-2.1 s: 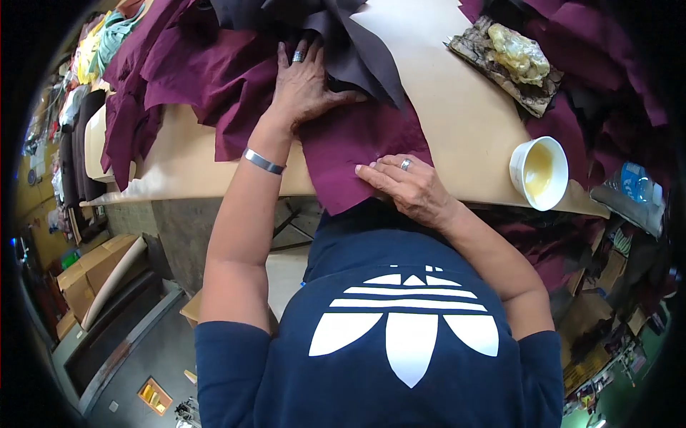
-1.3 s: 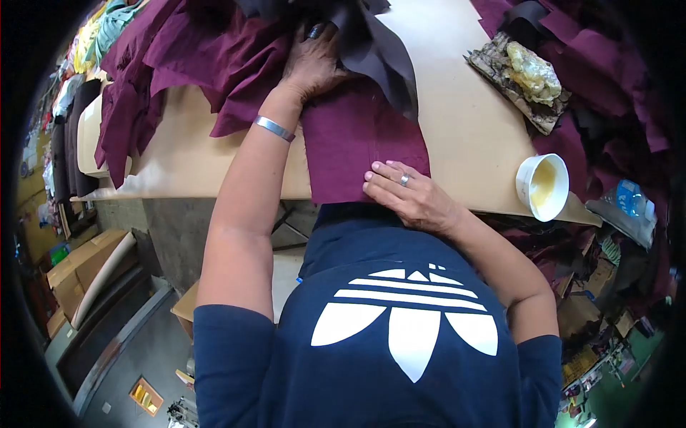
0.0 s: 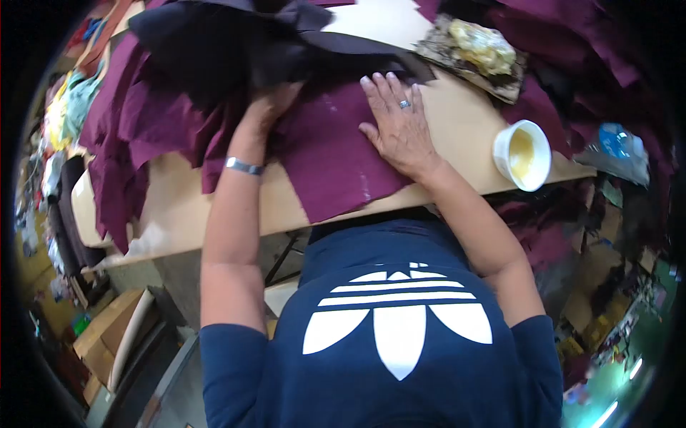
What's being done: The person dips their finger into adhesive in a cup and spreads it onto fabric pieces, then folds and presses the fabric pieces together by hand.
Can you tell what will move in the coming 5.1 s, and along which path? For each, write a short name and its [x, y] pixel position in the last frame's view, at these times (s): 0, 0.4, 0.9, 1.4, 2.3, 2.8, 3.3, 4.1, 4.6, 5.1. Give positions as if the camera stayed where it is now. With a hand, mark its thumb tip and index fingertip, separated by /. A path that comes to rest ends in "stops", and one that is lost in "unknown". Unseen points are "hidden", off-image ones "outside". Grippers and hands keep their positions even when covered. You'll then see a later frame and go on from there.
maroon fabric garment piece: [327, 144] [336, 143] [341, 141] [337, 147] [335, 152] [338, 155] [338, 154] [349, 147] [346, 140] [350, 146]
dark grey fabric piece: [241, 48] [251, 48] [244, 47] [264, 55] [283, 63] [314, 64] [321, 64] [261, 74] [243, 64] [277, 70]
left hand: [301, 73]/[292, 56] [298, 74]/[283, 62] [287, 68]/[280, 56] [301, 72]/[295, 52] [303, 69]/[289, 49] [309, 69]/[294, 47] [310, 70]/[300, 53] [305, 74]/[293, 54] [299, 65]/[288, 46] [307, 70]/[295, 47]
right hand: [368, 123]/[371, 77] [509, 188]/[523, 162] [510, 187]/[529, 168] [375, 144]/[365, 134] [352, 115]/[332, 111] [370, 139]/[349, 130] [375, 147]/[352, 133] [436, 201]/[425, 190] [514, 194]/[521, 168] [481, 182]/[475, 165]

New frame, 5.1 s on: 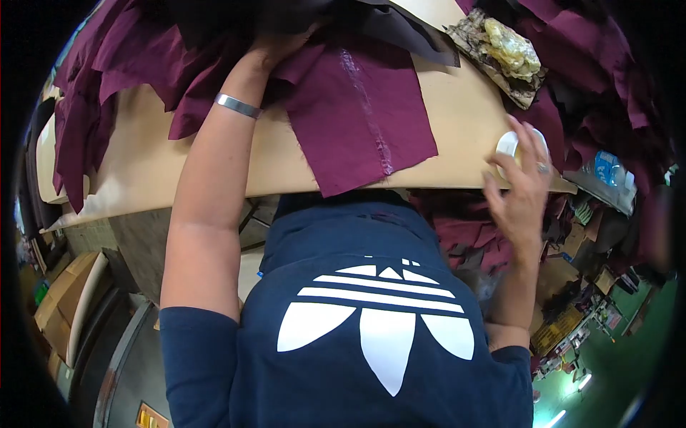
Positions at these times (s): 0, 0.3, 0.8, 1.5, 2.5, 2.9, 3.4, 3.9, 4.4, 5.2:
dark grey fabric piece: [289, 16] [297, 20] [288, 20] [289, 24] outside [259, 13] [298, 28] [328, 30] [303, 21] outside
left hand: [324, 22]/outside [322, 28]/outside [323, 24]/outside [315, 27]/[320, 2] [305, 17]/outside [314, 21]/[313, 2] [321, 27]/[319, 5] [314, 28]/[318, 3] [324, 25]/outside [317, 25]/outside
right hand: [490, 176]/[490, 158] [390, 103]/[367, 89] [390, 127]/[371, 121] [366, 84]/[342, 68] [512, 195]/[522, 176] [504, 196]/[512, 179] [382, 111]/[358, 96] [403, 192]/[391, 172] [403, 166]/[390, 156] [537, 101]/[546, 79]

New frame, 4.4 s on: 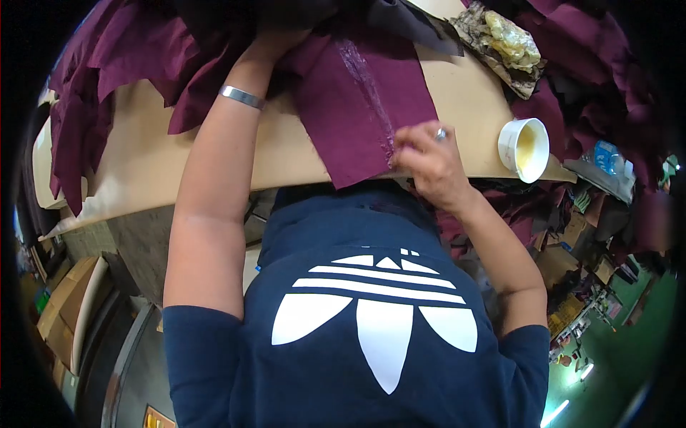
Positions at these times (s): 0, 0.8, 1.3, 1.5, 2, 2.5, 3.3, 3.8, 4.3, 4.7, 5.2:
maroon fabric garment piece: [354, 102] [352, 96] [352, 101] [353, 103] [355, 103] outside [207, 5] [134, 17] outside outside outside
dark grey fabric piece: [300, 13] outside outside outside outside [211, 86] [190, 113] [94, 141] [93, 116] [159, 116] [158, 119]
left hand: [321, 16]/outside [314, 17]/outside [313, 30]/[309, 7] [320, 24]/[316, 2] [316, 21]/[312, 3] [151, 113]/[145, 99] [135, 61]/[142, 37] unknown
right hand: [405, 154]/[392, 144] [535, 89]/[544, 67] [520, 52]/[532, 45] [516, 44]/[526, 33] [511, 44]/[510, 25] [517, 46]/[530, 43] [523, 43]/[523, 21] [226, 79]/[179, 39] [264, 84]/outside [240, 79]/[219, 9] [247, 122]/[226, 69]

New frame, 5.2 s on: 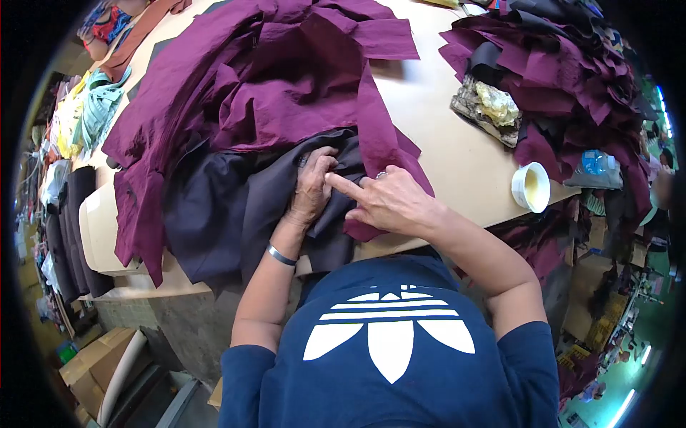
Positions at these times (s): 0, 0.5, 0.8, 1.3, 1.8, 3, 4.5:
maroon fabric garment piece: [300, 96] [324, 114] [350, 136] [324, 92] [357, 104] [389, 145] [391, 128]
dark grey fabric piece: [257, 209] [238, 177] [250, 195] [259, 196] [247, 156] [277, 150] [277, 150]
left hand: [330, 173]/[333, 162] [238, 142]/[242, 133] [279, 108]/[291, 98] [340, 185]/[352, 167] [289, 172]/[278, 147] [388, 196]/[403, 177] [420, 180]/[424, 169]
right hand: [354, 213]/[334, 174] [406, 171]/[395, 104] [427, 142]/[418, 106] [400, 113]/[398, 80] [398, 119]/[403, 81] [423, 138]/[411, 104] [442, 146]/[436, 123]

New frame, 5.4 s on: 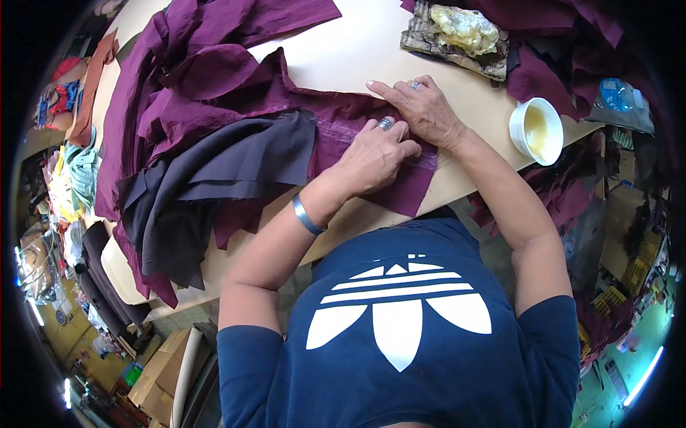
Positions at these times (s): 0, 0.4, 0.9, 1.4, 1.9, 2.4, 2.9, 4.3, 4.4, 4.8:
maroon fabric garment piece: [332, 118] [331, 119] [335, 123] [323, 107] [321, 105] [360, 131] [355, 134] [349, 134] [318, 119] [339, 128]
left hand: [401, 154]/[411, 151] [402, 161]/[422, 158] [417, 169]/[434, 164] [366, 147]/[372, 140] [352, 145]/[359, 138] [337, 141]/[345, 134] [322, 145]/[325, 138] [324, 142]/[333, 122] [368, 154]/[381, 136] [405, 164]/[420, 150]
right hand: [392, 111]/[366, 83] [395, 111]/[367, 84] [395, 108]/[367, 84] [400, 103]/[368, 83] [400, 103]/[368, 83] [401, 101]/[368, 83] [398, 100]/[370, 80] [391, 99]/[371, 76] [390, 101]/[373, 75] [415, 105]/[401, 69]

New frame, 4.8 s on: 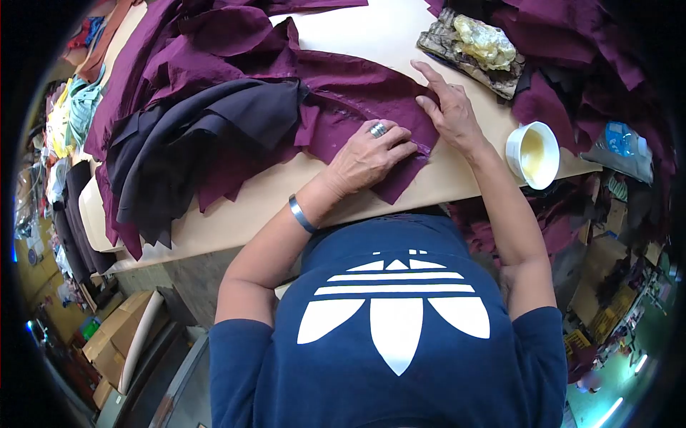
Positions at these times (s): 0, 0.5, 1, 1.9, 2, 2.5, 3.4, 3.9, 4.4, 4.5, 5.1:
maroon fabric garment piece: [338, 107] [340, 103] [338, 104] [338, 101] [340, 102] [336, 102] [340, 100] [338, 97] [338, 97] [335, 96] [333, 89]
left hand: [395, 156]/[412, 146] [393, 166]/[418, 151] [397, 169]/[424, 158] [379, 160]/[400, 136] [372, 156]/[392, 131] [373, 162]/[398, 139] [365, 156]/[387, 132] [343, 145]/[360, 124] [349, 147]/[375, 122] [352, 148]/[380, 125] [333, 135]/[352, 112]
right hand: [417, 102]/[412, 64] [421, 101]/[406, 73] [419, 100]/[408, 68] [413, 88]/[398, 55] [409, 86]/[395, 52] [406, 85]/[389, 51] [397, 138]/[384, 72] [381, 90]/[370, 39] [383, 87]/[362, 42] [383, 87]/[361, 43] [360, 82]/[343, 34]

